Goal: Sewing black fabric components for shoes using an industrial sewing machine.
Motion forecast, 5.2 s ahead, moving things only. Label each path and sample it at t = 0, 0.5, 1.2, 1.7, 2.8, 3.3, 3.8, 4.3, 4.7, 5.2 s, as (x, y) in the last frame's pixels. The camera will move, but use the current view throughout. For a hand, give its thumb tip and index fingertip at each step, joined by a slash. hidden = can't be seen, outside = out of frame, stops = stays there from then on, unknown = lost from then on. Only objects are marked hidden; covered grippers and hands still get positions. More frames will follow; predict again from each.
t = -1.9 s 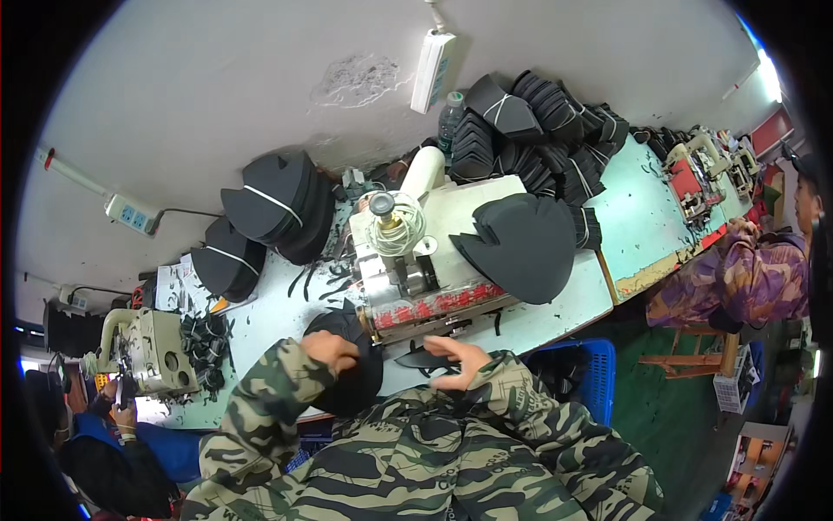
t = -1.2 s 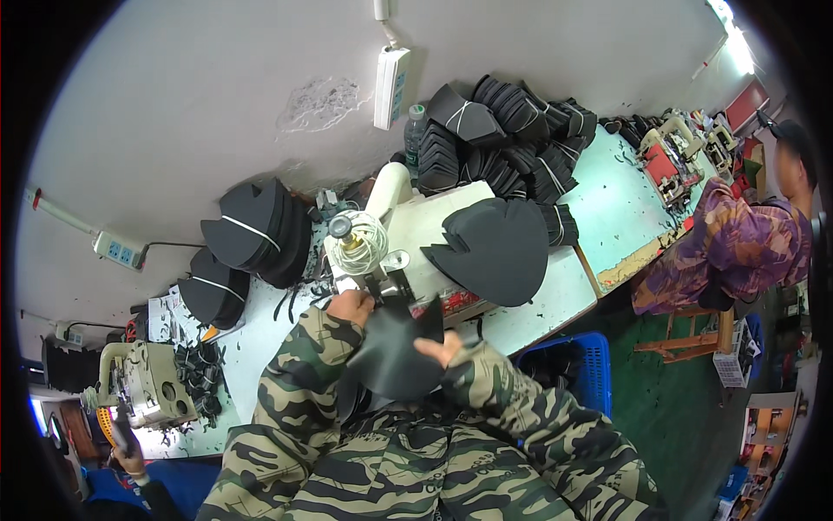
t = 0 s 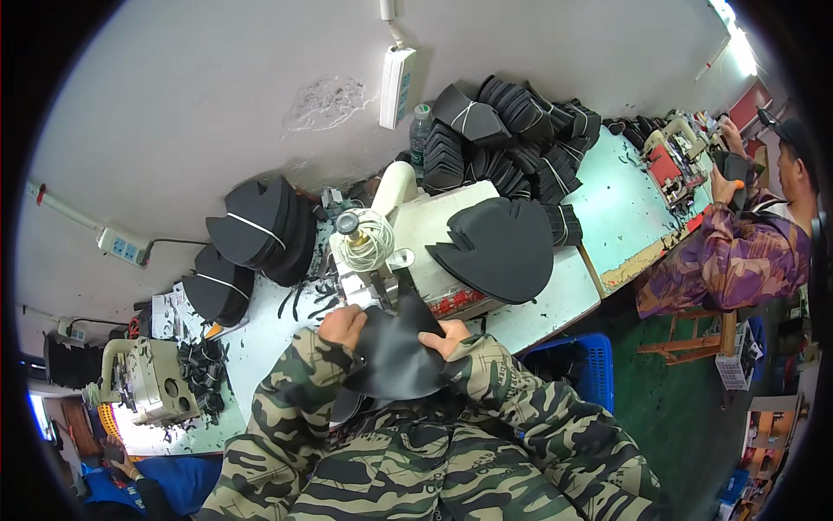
black notched fabric piece: (397, 349) (475, 276) (500, 249) (500, 249) hidden hidden hidden hidden hidden hidden
black notched fabric piece: hidden (344, 382) (383, 382) (395, 347) (501, 249) (501, 249) (501, 249) hidden hidden hidden
black notched fabric piece: hidden hidden hidden hidden (350, 383) (401, 355) (409, 343) (503, 251) stops
black notched fabric piece: hidden hidden hidden hidden hidden hidden hidden (338, 378) (336, 376) (400, 351)
small black fabric scrap: (418, 367) (418, 367) (418, 367) (418, 367) (418, 367) (413, 368) (407, 369) (401, 371) hidden hidden
left hand: (363, 315)/(357, 319) (336, 305)/(328, 302) (373, 364)/(376, 358) (363, 304)/(357, 306) (336, 378)/(337, 366) (366, 315)/(365, 314) (373, 296)/(371, 307) (315, 355)/(305, 343) (309, 359)/(310, 351) (369, 313)/(364, 319)
right hand: (420, 336)/(415, 330) (482, 316)/(486, 309) (431, 390)/(420, 343) (413, 330)/(410, 325) (327, 241)/(338, 219) (422, 327)/(421, 326) (420, 360)/(416, 361) (411, 384)/(403, 364) (488, 416)/(484, 402) (422, 335)/(419, 329)

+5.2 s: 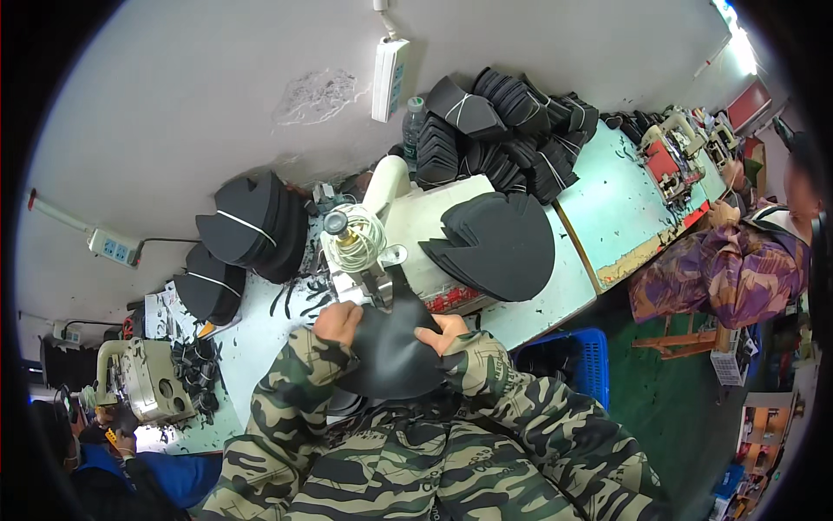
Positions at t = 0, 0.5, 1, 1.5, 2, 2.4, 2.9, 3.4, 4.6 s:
black notched fabric piece: (393, 348) (472, 275) (493, 245) (493, 245) hidden hidden hidden hidden hidden
black notched fabric piece: hidden (337, 374) (336, 380) (388, 340) (515, 238) (496, 245) (496, 245) hidden hidden
black notched fabric piece: hidden hidden hidden hidden (331, 372) (330, 383) (390, 341) (502, 246) (500, 246)
black notched fabric piece: hidden hidden hidden hidden hidden hidden hidden (335, 377) (390, 345)
left hand: (361, 310)/(356, 315) (312, 296)/(306, 296) (325, 377)/(331, 365) (362, 298)/(356, 302) (303, 354)/(297, 338) (328, 375)/(332, 362) (359, 305)/(355, 310) (315, 317)/(306, 307) (357, 310)/(352, 309)
right hand: (415, 332)/(412, 325) (476, 312)/(472, 303) (416, 384)/(408, 345) (407, 333)/(403, 328) (532, 289)/(539, 252) (432, 368)/(427, 324) (409, 328)/(407, 323) (521, 297)/(518, 277) (412, 325)/(410, 319)

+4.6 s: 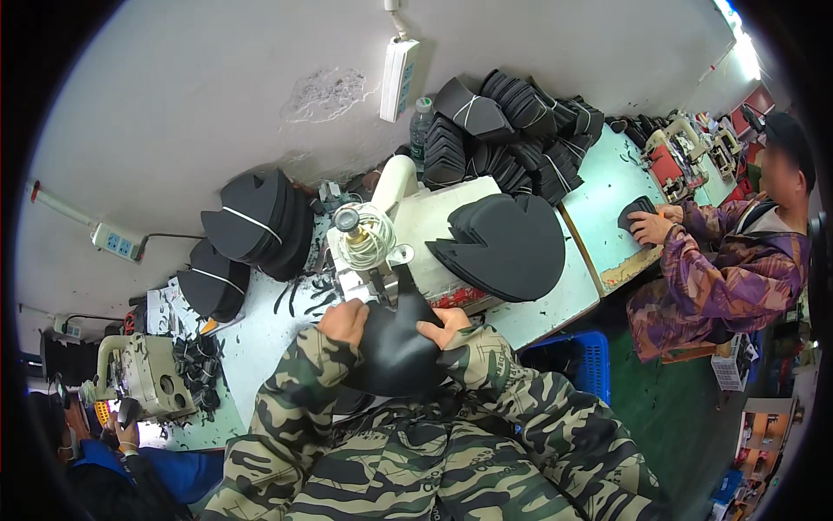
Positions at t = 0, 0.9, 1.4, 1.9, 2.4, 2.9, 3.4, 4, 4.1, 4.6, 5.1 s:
black notched fabric piece: (397, 344) (508, 245) (508, 245) (508, 245) hidden hidden hidden hidden hidden hidden hidden
black notched fabric piece: hidden (335, 376) (395, 363) (398, 349) (513, 245) (513, 245) (513, 245) hidden hidden hidden hidden
black notched fabric piece: hidden hidden hidden hidden (340, 370) (401, 352) (401, 348) (511, 245) (511, 245) (511, 245) hidden
black notched fabric piece: hidden hidden hidden hidden hidden hidden hidden (338, 372) (343, 377) (396, 341) (516, 246)
left hand: (364, 309)/(358, 307) (322, 362)/(319, 347) (374, 330)/(375, 323) (372, 293)/(367, 299) (318, 351)/(311, 331) (363, 326)/(367, 322) (379, 296)/(372, 306) (315, 354)/(309, 337) (329, 365)/(330, 351) (362, 307)/(357, 310) (320, 310)/(313, 308)
right hand: (419, 325)/(417, 319) (426, 373)/(418, 339) (423, 355)/(418, 353) (422, 336)/(417, 333) (507, 296)/(515, 266) (421, 349)/(414, 340) (414, 359)/(407, 353) (457, 341)/(461, 300) (428, 381)/(419, 335) (416, 329)/(412, 320) (523, 304)/(517, 274)

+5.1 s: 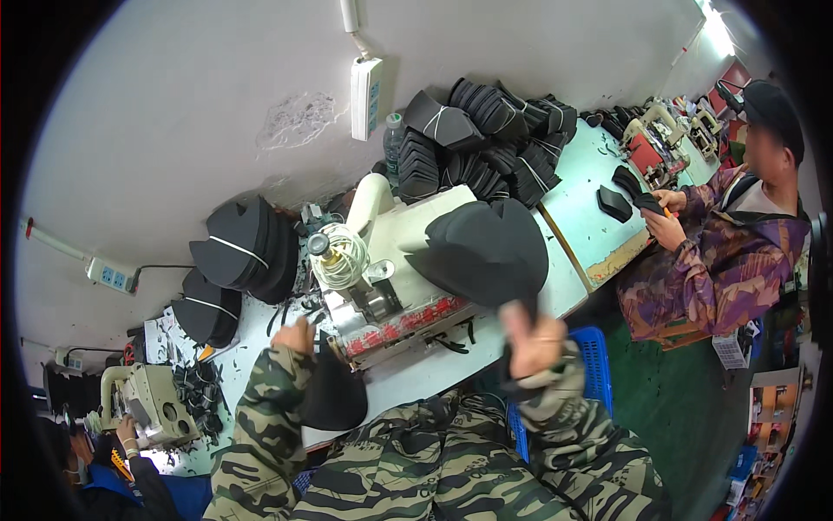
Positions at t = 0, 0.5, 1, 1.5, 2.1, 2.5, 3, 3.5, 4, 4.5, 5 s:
black notched fabric piece: (335, 391) (338, 393) (386, 358) (407, 340) (493, 252) (493, 252) (493, 252) (493, 252) hidden hidden hidden
black notched fabric piece: hidden hidden hidden (335, 390) (335, 390) (325, 384) (386, 362) (396, 354) (495, 253) stops
black notched fabric piece: hidden hidden hidden hidden hidden hidden hidden hidden (326, 384) (396, 369) (390, 361)
left hand: (311, 329)/(305, 328) (326, 385)/(327, 373) (352, 322)/(351, 326) (338, 303)/(341, 309) (301, 383)/(291, 356) (297, 362)/(300, 351) (349, 333)/(350, 333) (348, 305)/(347, 310) (305, 376)/(295, 352) (356, 343)/(355, 340) (361, 310)/(359, 317)
right hand: (502, 310)/(495, 281) (440, 366)/(434, 328) (404, 345)/(400, 339) (426, 355)/(421, 337) (473, 310)/(480, 274) (417, 378)/(412, 347) (410, 353)/(404, 346) (404, 371)/(400, 370) (460, 335)/(466, 297) (412, 362)/(409, 357) (401, 368)/(401, 365)

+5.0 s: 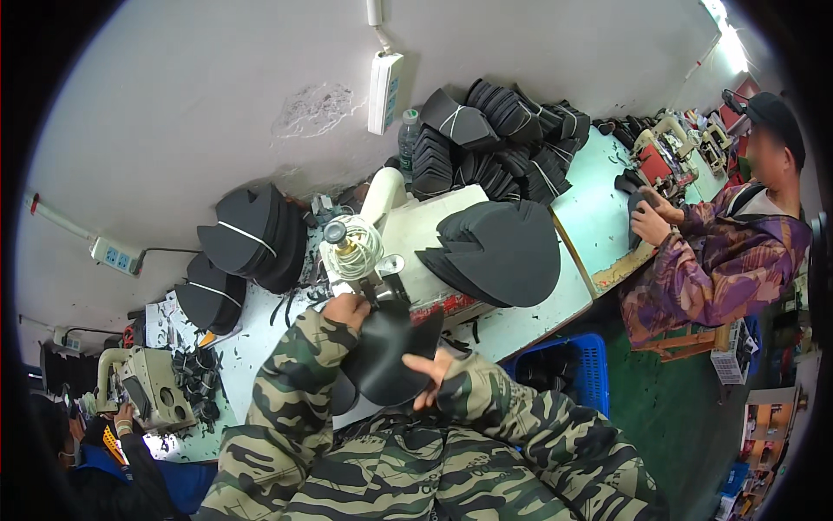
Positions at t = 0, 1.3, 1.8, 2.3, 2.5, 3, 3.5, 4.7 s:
black notched fabric piece: (393, 356) (501, 251) hidden hidden hidden hidden hidden hidden
black notched fabric piece: (342, 393) (388, 350) (515, 250) (502, 252) (502, 252) (502, 252) (502, 252) hidden
black notched fabric piece: hidden hidden (324, 381) (339, 400) (402, 358) (387, 350) (406, 337) (507, 332)
left hand: (366, 304)/(364, 311) (361, 313)/(356, 316) (312, 323)/(304, 319) (330, 384)/(328, 374) (365, 349)/(366, 344) (359, 312)/(354, 314) (380, 325)/(376, 322) (483, 281)/(474, 291)
right hand: (405, 363)/(404, 360) (408, 342)/(406, 335) (516, 306)/(519, 281) (438, 357)/(435, 319) (421, 369)/(414, 355) (407, 347)/(404, 340) (414, 376)/(413, 347) (513, 279)/(508, 263)

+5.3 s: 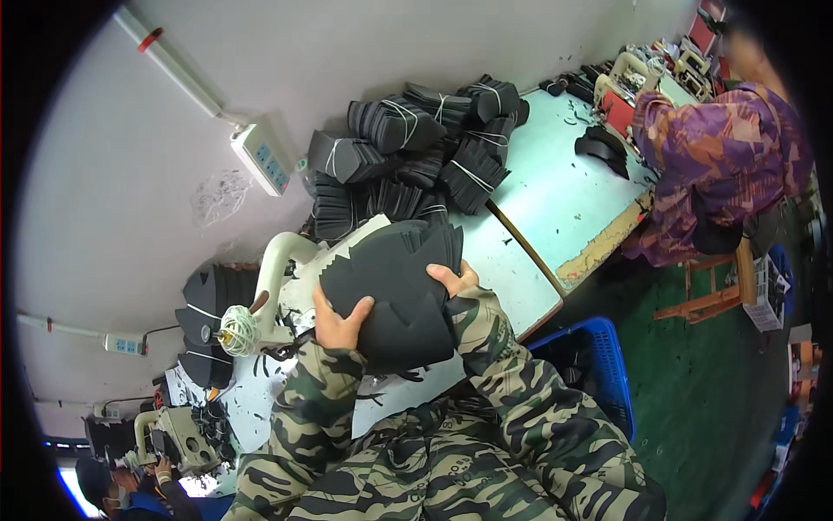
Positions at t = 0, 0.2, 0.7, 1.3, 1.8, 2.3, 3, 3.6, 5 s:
stack of black fabric pieces: (393, 294) (389, 281) (445, 304) (478, 347) (427, 414) (366, 499) (365, 488) (357, 489) (336, 502)
white tying string: hidden hidden hidden hidden hidden hidden (240, 354) (244, 347) (324, 436)
left hand: (367, 303)/(333, 277) (410, 352)/(388, 314) (434, 386)/(444, 366) (432, 348)/(431, 324) (369, 436)/(362, 376) (326, 493)/(345, 434) (248, 378)/(242, 378) (239, 359)/(241, 355) (326, 467)/(337, 452)
right hand: (432, 272)/(439, 263) (432, 274)/(439, 259) (493, 305)/(472, 291) (528, 372)/(513, 345) (478, 439)/(492, 401) (365, 481)/(377, 452) (363, 496)/(370, 467) (349, 500)/(365, 468) (356, 514)/(330, 479)

